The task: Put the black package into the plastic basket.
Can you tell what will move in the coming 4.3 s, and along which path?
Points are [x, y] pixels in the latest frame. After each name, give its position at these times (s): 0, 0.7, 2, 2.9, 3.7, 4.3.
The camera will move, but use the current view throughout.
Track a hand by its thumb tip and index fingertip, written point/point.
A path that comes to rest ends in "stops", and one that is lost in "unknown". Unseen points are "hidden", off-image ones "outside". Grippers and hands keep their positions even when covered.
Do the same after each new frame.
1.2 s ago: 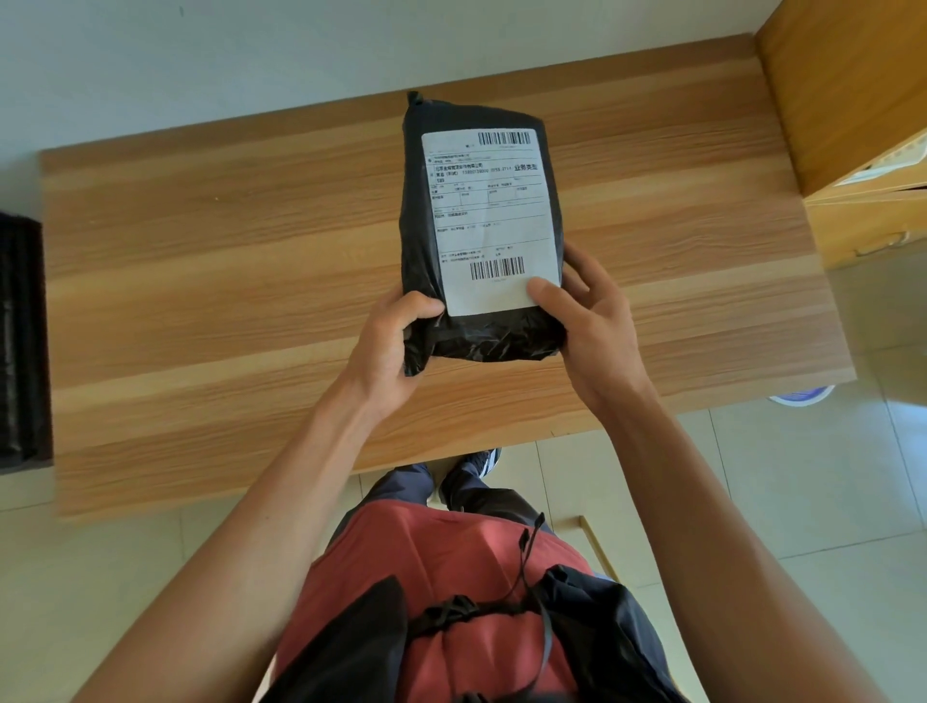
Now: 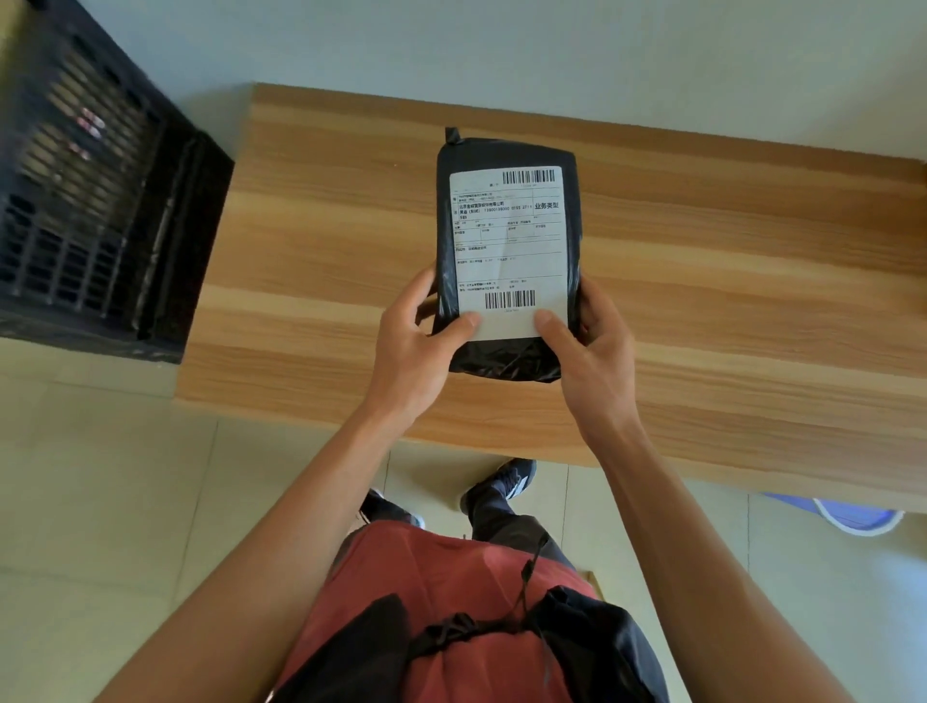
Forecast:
black plastic package with white label: [508, 257] outside outside outside outside outside
left hand: [476, 316]/[470, 262] outside outside outside outside outside
right hand: [545, 317]/[557, 274] [46, 348]/[4, 291] outside outside outside outside

